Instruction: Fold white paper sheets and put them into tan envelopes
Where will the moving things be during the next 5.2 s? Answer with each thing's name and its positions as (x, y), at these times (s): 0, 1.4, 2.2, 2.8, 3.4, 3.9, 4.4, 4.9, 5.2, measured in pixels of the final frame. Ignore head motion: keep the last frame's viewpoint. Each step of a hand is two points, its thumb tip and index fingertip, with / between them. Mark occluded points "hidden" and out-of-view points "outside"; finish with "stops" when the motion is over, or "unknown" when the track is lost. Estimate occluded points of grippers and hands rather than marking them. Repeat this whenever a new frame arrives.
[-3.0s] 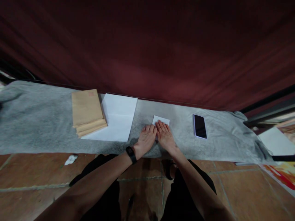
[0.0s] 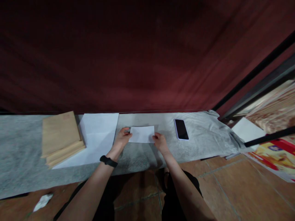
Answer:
left hand: (132, 135)/(130, 129) (144, 140)/(141, 131) (143, 141)/(143, 132) (136, 139)/(134, 130) (143, 143)/(145, 134) (140, 143)/(140, 134) (134, 141)/(132, 130) (136, 143)/(142, 134) (146, 147)/(144, 133)
right hand: (153, 137)/(151, 138) (150, 141)/(151, 132) (145, 147)/(146, 138) (151, 144)/(152, 135) (152, 143)/(152, 135) (147, 145)/(148, 136) (151, 143)/(153, 135) (152, 139)/(152, 138) (149, 138)/(149, 137)

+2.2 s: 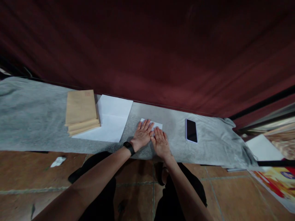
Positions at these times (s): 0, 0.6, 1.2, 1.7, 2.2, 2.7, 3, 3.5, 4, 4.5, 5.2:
folded white paper sheet: (150, 130) (151, 129) (149, 129) (150, 128) (151, 129) (150, 129) (150, 128) (151, 117) (155, 125) (152, 132) (152, 133)
left hand: (152, 132)/(153, 124) (145, 128)/(144, 120) (152, 135)/(155, 126) (148, 133)/(150, 125) (143, 130)/(143, 120) (145, 132)/(152, 125) (154, 138)/(154, 125) (148, 120)/(151, 118) (145, 124)/(145, 118) (141, 132)/(143, 126) (149, 136)/(152, 127)
right hand: (153, 138)/(155, 130) (159, 137)/(161, 129) (160, 137)/(161, 129) (155, 137)/(157, 128) (159, 136)/(162, 129) (161, 132)/(161, 132) (159, 131)/(159, 130) (168, 126)/(167, 123) (163, 130)/(162, 129) (163, 135)/(163, 129) (151, 135)/(154, 128)

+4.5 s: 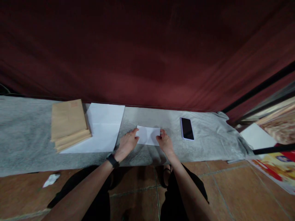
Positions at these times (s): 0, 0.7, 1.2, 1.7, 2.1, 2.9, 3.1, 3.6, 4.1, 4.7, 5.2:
left hand: (136, 138)/(137, 130) (145, 140)/(147, 131) (142, 137)/(140, 127) (141, 137)/(137, 127) (144, 140)/(144, 130) (145, 142)/(147, 133) (145, 142)/(147, 133) (143, 142)/(145, 135) (144, 142)/(145, 134) (144, 144)/(140, 134) (144, 145)/(142, 135)
right hand: (159, 137)/(159, 131) (146, 139)/(149, 131) (152, 138)/(156, 130) (154, 138)/(159, 130) (153, 138)/(156, 129) (149, 137)/(151, 129) (149, 138)/(152, 130) unknown

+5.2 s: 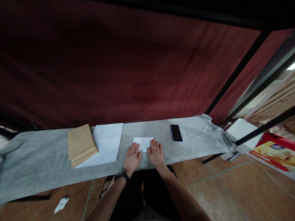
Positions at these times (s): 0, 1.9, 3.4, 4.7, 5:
left hand: (141, 153)/(139, 145) (134, 148)/(130, 140) (140, 156)/(140, 147) (142, 163)/(142, 152) (141, 162)/(142, 151)
right hand: (149, 149)/(151, 142) (154, 154)/(150, 146) (141, 150)/(141, 143) (142, 153)/(141, 145) (142, 154)/(142, 146)

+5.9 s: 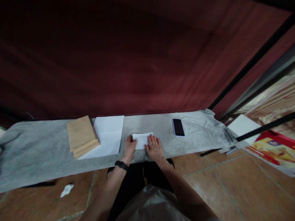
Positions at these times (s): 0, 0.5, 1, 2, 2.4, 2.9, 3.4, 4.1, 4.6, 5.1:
left hand: (137, 140)/(136, 137) (140, 141)/(142, 138) (140, 145)/(137, 137) (147, 147)/(144, 139) (144, 148)/(142, 140) (148, 152)/(150, 143) (148, 146)/(151, 139) (143, 148)/(143, 140) (142, 147)/(138, 138) (142, 148)/(138, 139)
right hand: (146, 145)/(149, 137) (146, 139)/(144, 135) (149, 138)/(147, 140) (147, 148)/(145, 139) (150, 145)/(150, 137) (151, 152)/(150, 144) (150, 152)/(150, 144) (149, 146)/(148, 140) (153, 144)/(152, 136) (151, 142)/(152, 138)

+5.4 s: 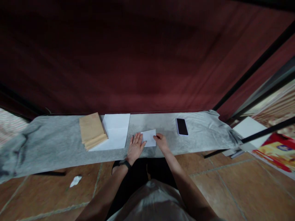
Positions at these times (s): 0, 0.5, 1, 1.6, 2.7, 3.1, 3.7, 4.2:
folded white paper sheet: (146, 139) (152, 134) (147, 140) stops
left hand: (145, 142)/(143, 135) (145, 135)/(147, 134) (139, 138)/(139, 132) (147, 145)/(143, 137) (146, 143)/(144, 136) (144, 142)/(141, 135) (147, 145)/(146, 137) (144, 143)/(143, 136)
right hand: (155, 136)/(153, 137) (149, 141)/(146, 135) (148, 143)/(148, 136) (150, 143)/(150, 136) (150, 141)/(150, 135) (152, 142)/(153, 134) (152, 142)/(151, 135) (155, 137)/(154, 129)

